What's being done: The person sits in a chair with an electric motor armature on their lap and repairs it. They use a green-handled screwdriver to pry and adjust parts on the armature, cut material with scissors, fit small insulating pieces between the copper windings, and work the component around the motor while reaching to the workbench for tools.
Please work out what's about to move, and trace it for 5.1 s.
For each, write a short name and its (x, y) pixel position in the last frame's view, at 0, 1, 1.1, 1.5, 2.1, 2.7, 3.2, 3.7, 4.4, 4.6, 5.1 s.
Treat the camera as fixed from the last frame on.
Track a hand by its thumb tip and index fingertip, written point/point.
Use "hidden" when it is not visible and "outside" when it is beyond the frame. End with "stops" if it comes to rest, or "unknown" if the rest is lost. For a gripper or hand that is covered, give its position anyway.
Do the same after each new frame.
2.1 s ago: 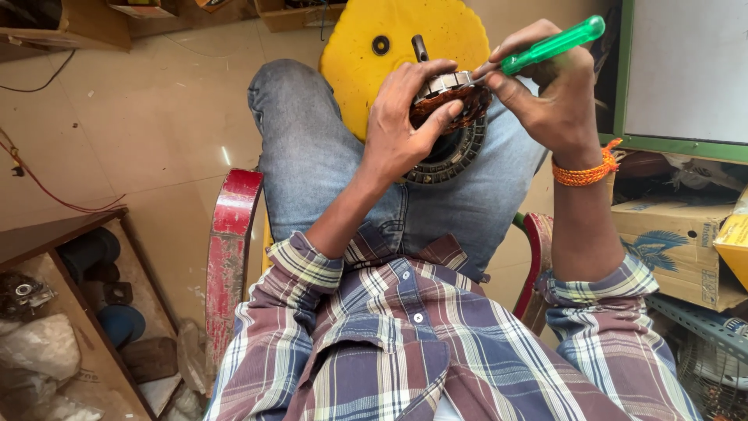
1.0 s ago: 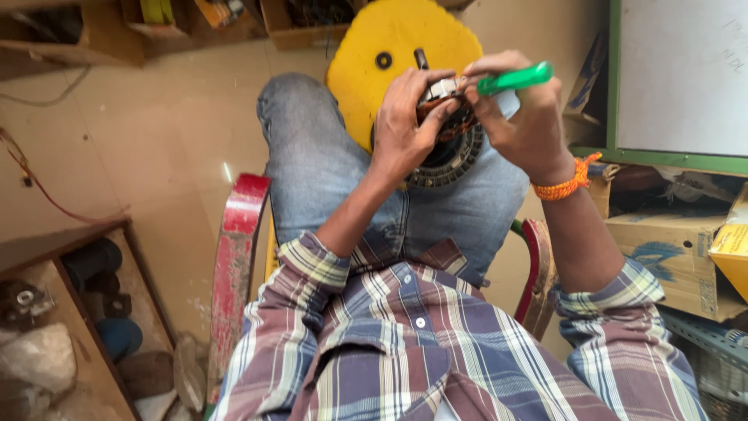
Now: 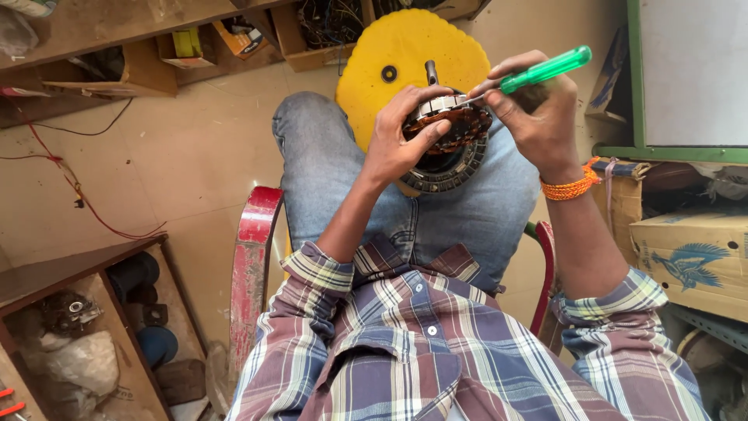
green-handled screwdriver: (529, 76) (530, 103) (540, 97) (557, 157) (548, 186) (537, 198) (542, 173) (542, 179) (525, 199) (522, 203) (511, 203)
copper-wound motor armature: (449, 122) (456, 119) (456, 118) (449, 157) (453, 167) (461, 160) (457, 159) (454, 156) (450, 161) stops
left hand: (449, 124)/(447, 93) (456, 110)/(454, 86) (454, 111)/(453, 84) (455, 171)/(449, 112) (461, 186)/(458, 132) (470, 175)/(447, 112) (473, 176)/(439, 108) (471, 174)/(432, 106) (465, 181)/(424, 114) stops
right hand: (486, 95)/(495, 75) (476, 100)/(488, 91) (478, 96)/(491, 85) (510, 156)/(523, 149) (501, 180)/(518, 172) (492, 172)/(506, 171) (495, 169)/(503, 163) (493, 165)/(505, 162) (482, 173)/(488, 173) (480, 172)/(491, 174) (474, 178)/(479, 177)

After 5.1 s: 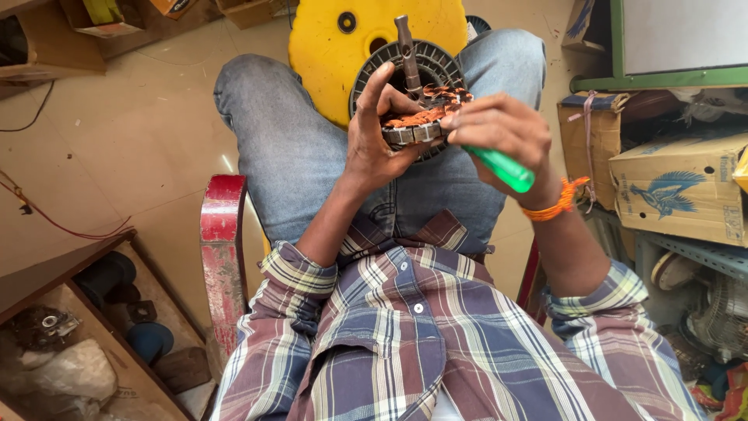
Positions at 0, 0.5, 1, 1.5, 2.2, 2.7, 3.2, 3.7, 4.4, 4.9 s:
green-handled screwdriver: (493, 160) (574, 142) (526, 139) (521, 137) (514, 136) (512, 141) (514, 149) stops
copper-wound motor armature: (421, 119) (429, 136) (431, 132) (427, 134) (429, 136) stops
left hand: (440, 140)/(387, 68) (430, 166)/(449, 157) (436, 169)/(455, 167) (434, 170)/(451, 172) (439, 175)/(453, 177) (435, 175)/(448, 178) stops
right hand: (452, 136)/(457, 134) (535, 152)/(547, 137) (496, 154)/(504, 140) (483, 154)/(490, 141) (482, 156)/(485, 144) (478, 158)/(479, 152) (480, 162)/(480, 154) (489, 158)/(492, 150) (482, 162)/(486, 158) (486, 162)/(490, 159)

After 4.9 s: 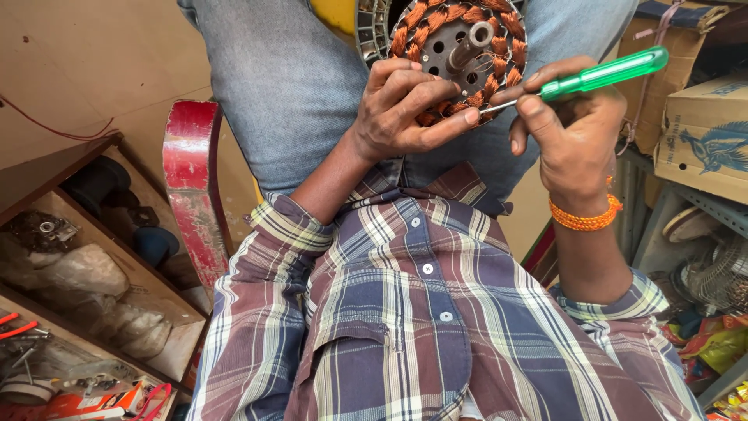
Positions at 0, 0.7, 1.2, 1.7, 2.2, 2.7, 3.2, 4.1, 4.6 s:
green-handled screwdriver: (575, 83) (678, 55) (470, 82) (574, 70) (524, 101) (558, 11) (553, 8) (544, 57) (537, 68)
copper-wound motor armature: (457, 58) (459, 50) (465, 39) (469, 38) (464, 25) outside (460, 4) (464, 18) (463, 22)
left hand: (453, 106)/(480, 118) (446, 85)/(441, 91) (443, 60)/(447, 58) (475, 79)/(450, 60) (475, 68)/outside (403, 33)/outside outside (384, 32)/outside (387, 29)/(384, 16)
right hand: (527, 96)/(533, 91) (613, 61)/(613, 53) (452, 84)/(459, 58) (513, 73)/(523, 69) (470, 94)/(507, 42) (487, 31)/outside (488, 38)/outside (490, 69)/(509, 11) (479, 79)/(503, 22)

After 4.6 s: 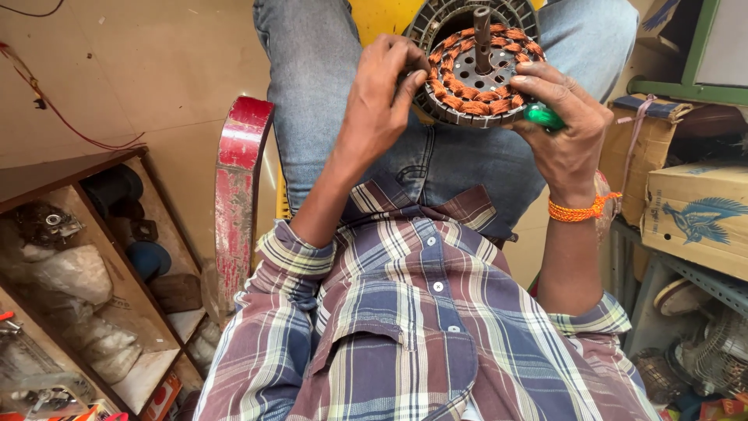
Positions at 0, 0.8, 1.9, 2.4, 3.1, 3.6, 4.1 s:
green-handled screwdriver: (543, 117) (538, 123) (528, 120) (546, 8) outside (561, 46) (533, 27)
copper-wound motor armature: (484, 75) (482, 74) (479, 75) (478, 23) (484, 9) (487, 79) (469, 59)
left hand: (420, 73)/(418, 63) (497, 183)/(512, 162) (424, 147)/(440, 128) (426, 101)/(438, 93) (436, 105)/(449, 82) (463, 179)/(480, 155) (440, 158)/(454, 140)
right hand: (493, 123)/(516, 78) (493, 126)/(514, 88) (485, 121)/(508, 80) (493, 23)/outside outside (530, 45)/(519, 68) (497, 33)/(510, 31)

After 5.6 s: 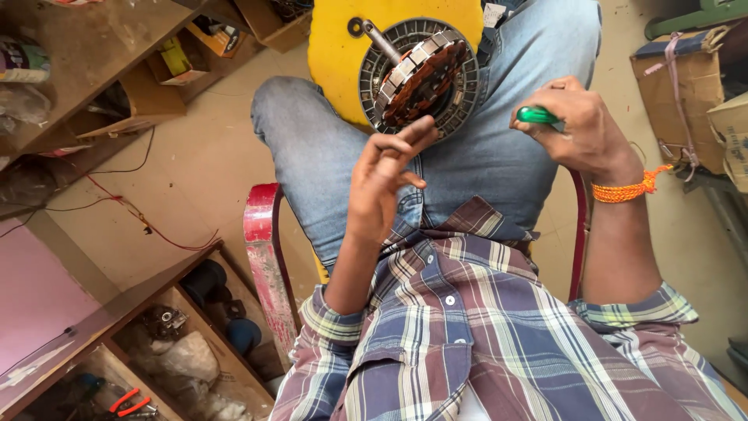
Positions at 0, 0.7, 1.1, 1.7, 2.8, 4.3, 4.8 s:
green-handled screwdriver: (538, 116) (518, 119) (496, 124) (492, 119) outside hidden hidden
left hand: (391, 161)/(403, 148) (430, 146)/(443, 127) (419, 135)/(435, 130) (452, 139)/(458, 111) (467, 182)/(493, 164) unknown
right hand: (517, 127)/(517, 121) (500, 131)/(493, 115) (479, 137)/(474, 126) (474, 128)/(474, 116) outside outside outside

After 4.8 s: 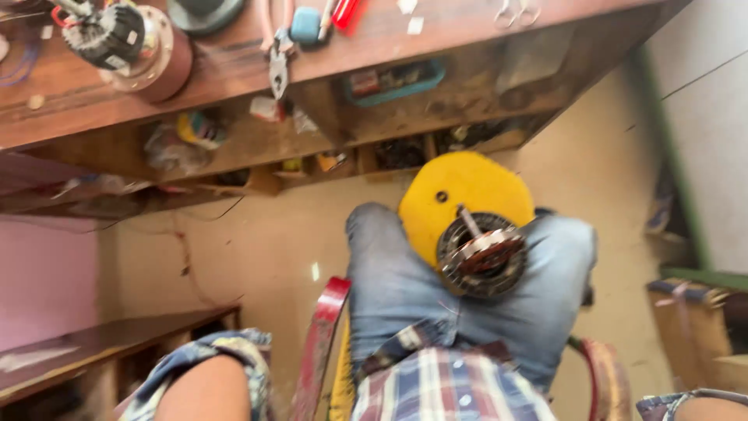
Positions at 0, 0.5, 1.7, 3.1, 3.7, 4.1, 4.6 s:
right hand: (640, 284)/(638, 274) (555, 311)/(544, 302) (535, 287)/(527, 277) (478, 309)/(478, 313) (497, 318)/(499, 317) (557, 269)/(557, 265) (453, 283)/(517, 233)

